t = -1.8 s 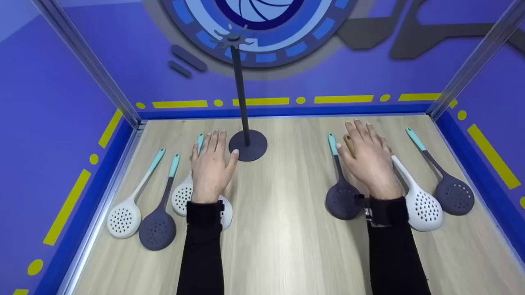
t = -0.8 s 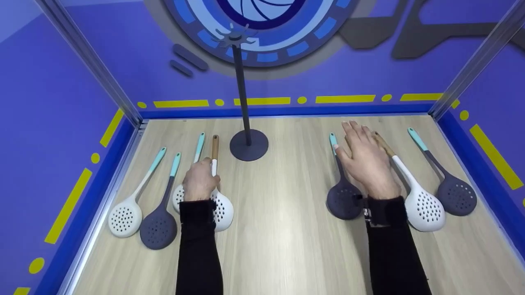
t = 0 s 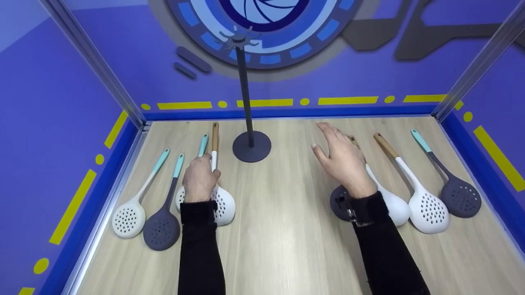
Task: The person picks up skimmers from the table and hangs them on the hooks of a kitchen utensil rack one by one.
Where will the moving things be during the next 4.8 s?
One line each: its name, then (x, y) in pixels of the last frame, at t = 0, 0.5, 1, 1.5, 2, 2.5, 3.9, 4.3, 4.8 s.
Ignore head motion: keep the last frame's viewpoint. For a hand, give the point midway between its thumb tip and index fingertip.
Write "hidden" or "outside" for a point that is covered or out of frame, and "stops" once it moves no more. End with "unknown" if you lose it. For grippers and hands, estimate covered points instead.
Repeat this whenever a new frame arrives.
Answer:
white skimmer with wooden handle: (215, 174) (212, 161) (210, 151) (209, 139) (207, 128) (206, 121) (206, 121) (206, 121) (210, 122)
left hand: (216, 167) (215, 157) (215, 150) (213, 141) (212, 133) (211, 130) (209, 129) (209, 129) (213, 130)
right hand: (318, 137) (295, 121) (274, 105) (258, 98) (249, 97) (245, 103) (248, 115) (249, 117) (249, 120)

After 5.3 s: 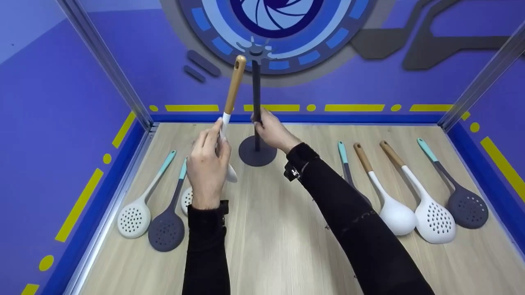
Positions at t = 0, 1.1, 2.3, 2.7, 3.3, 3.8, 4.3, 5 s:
white skimmer with wooden handle: (226, 123) (237, 118) (240, 117) (240, 117) (241, 117) (243, 115) stops
left hand: (227, 132) (239, 129) (243, 129) (243, 130) (243, 130) (243, 130) (238, 133) (224, 146)

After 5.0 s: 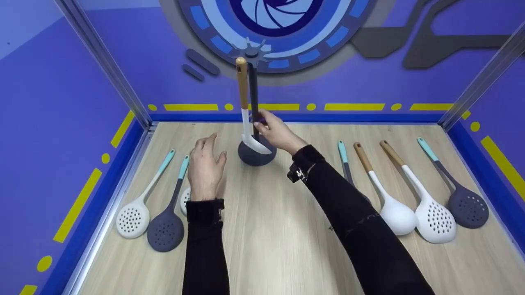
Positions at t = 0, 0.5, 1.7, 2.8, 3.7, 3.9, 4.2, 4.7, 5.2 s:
white skimmer with teal handle: (200, 177) (200, 177) (201, 175) (205, 156) (205, 137) (205, 134) (204, 131) (203, 128) (207, 122)
left hand: (223, 146) (218, 157) (210, 169) (209, 154) (208, 139) (208, 137) (207, 136) (207, 133) (210, 130)

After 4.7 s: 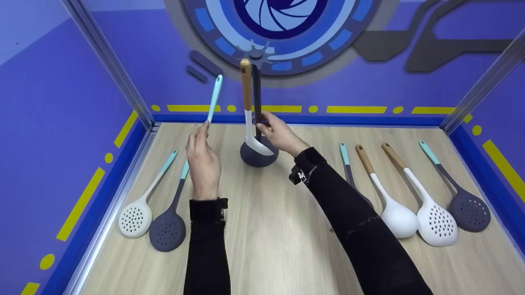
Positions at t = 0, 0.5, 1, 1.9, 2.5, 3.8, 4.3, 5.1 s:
white skimmer with teal handle: (208, 129) (211, 123) (215, 120) (219, 120) (218, 113) (223, 108) (225, 108) (231, 109)
left hand: (210, 133) (214, 131) (217, 130) (220, 129) (220, 119) (226, 113) (228, 112) (233, 113)

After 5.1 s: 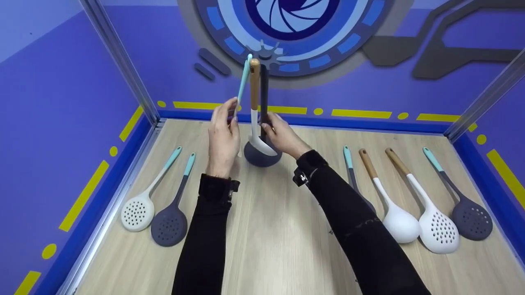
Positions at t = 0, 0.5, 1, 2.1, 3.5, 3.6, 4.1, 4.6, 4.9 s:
left hand: (240, 111) (243, 114) (244, 116) (234, 130) (212, 165) (210, 166) (202, 172) (200, 180) (199, 180)

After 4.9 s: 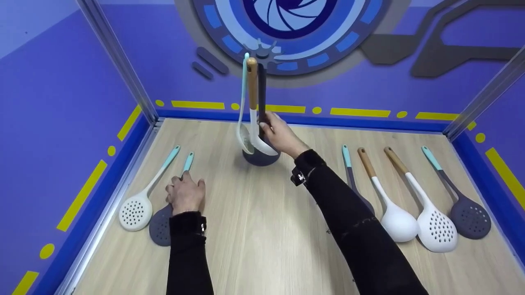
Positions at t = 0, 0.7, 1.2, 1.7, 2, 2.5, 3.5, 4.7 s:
dark gray skimmer with teal handle: (176, 197) (180, 197) (185, 188) (187, 177) (188, 169) (191, 160) (202, 141) (207, 127)
left hand: (198, 179) (201, 176) (202, 170) (203, 160) (204, 154) (206, 145) (210, 129) (214, 116)

